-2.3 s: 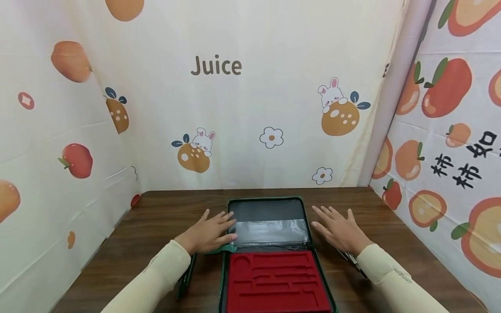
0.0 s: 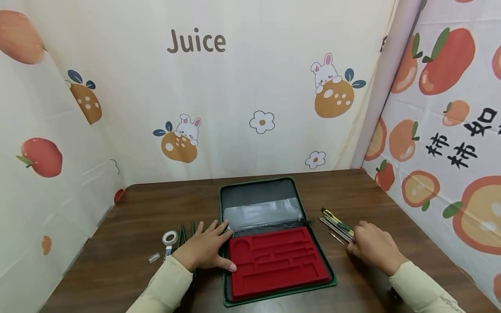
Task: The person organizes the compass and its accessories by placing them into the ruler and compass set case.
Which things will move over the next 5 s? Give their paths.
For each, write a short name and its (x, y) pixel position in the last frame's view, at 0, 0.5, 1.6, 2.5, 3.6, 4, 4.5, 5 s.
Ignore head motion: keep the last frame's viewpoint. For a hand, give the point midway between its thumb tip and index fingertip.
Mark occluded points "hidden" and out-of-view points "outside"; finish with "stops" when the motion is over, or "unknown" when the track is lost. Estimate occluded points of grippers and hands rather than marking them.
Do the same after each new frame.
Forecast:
silver drawing compass: (337, 230) (336, 230) (334, 219) (290, 231) (278, 243) stops
right hand: (359, 251) (359, 248) (349, 232) (306, 236) (294, 244) (293, 246) (295, 246) (302, 242)

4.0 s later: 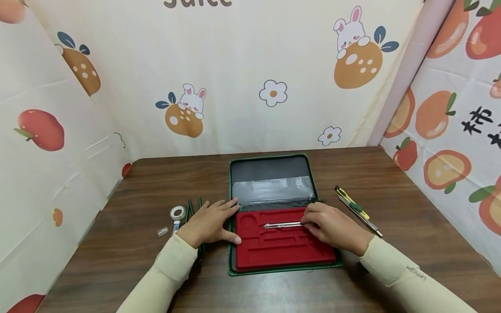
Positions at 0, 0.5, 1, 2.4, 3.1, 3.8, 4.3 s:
silver divider compass: (364, 220) (364, 220) (364, 220) (364, 220) (359, 214) (344, 205) (318, 204)
right hand: (304, 229) (306, 229) (313, 226) (369, 226) (374, 228) (360, 219) (338, 217)

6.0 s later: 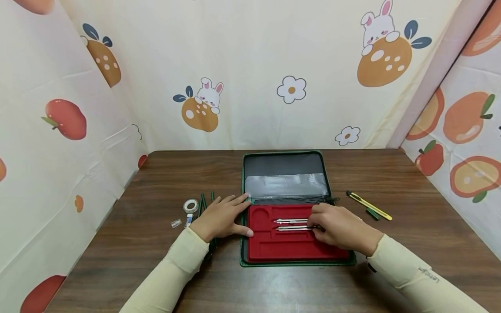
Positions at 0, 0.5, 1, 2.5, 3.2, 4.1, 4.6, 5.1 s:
yellow utility knife: (369, 206) (369, 206) (369, 206) (354, 192) (352, 191) (340, 177) (318, 180) (306, 190)
right hand: (313, 234) (313, 233) (331, 221) (354, 194) (352, 194) (340, 180) (325, 176) (319, 187)

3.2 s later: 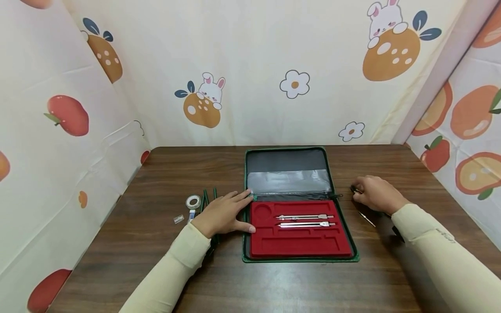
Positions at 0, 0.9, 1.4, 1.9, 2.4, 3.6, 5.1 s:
yellow utility knife: (356, 190) (345, 175) (322, 179) (309, 189) (311, 199) (307, 205) (305, 205)
right hand: (356, 191) (344, 178) (328, 173) (322, 184) (326, 196) (325, 210) (347, 201)

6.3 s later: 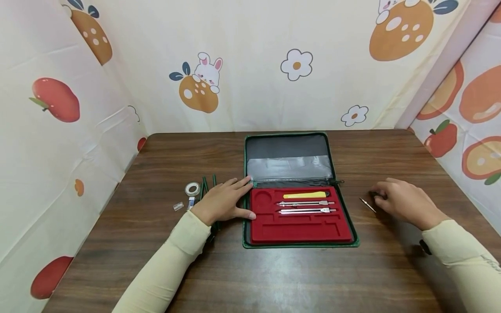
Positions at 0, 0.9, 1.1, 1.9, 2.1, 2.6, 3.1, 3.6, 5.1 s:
small green lead case: (374, 195) (359, 191) (352, 192) (328, 202) (323, 204) (311, 207) (303, 211) (300, 214) (303, 216)
right hand: (376, 198) (359, 196) (353, 196) (327, 206) (322, 208) (311, 212) (304, 218) (301, 220) (360, 202)

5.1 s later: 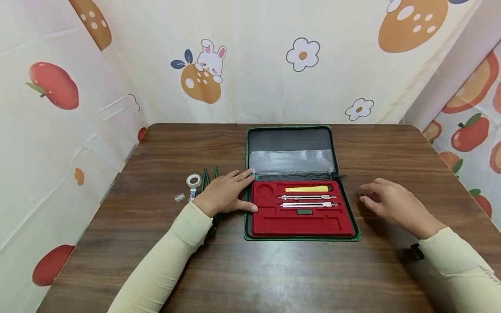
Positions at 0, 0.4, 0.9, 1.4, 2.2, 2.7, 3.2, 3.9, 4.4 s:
small metal compass attachment: (369, 200) (369, 200) (365, 195) (349, 191) (323, 206) (324, 208) (325, 210) (330, 212) (330, 212)
right hand: (363, 198) (370, 200) (370, 201) (353, 194) (326, 213) (327, 215) stops

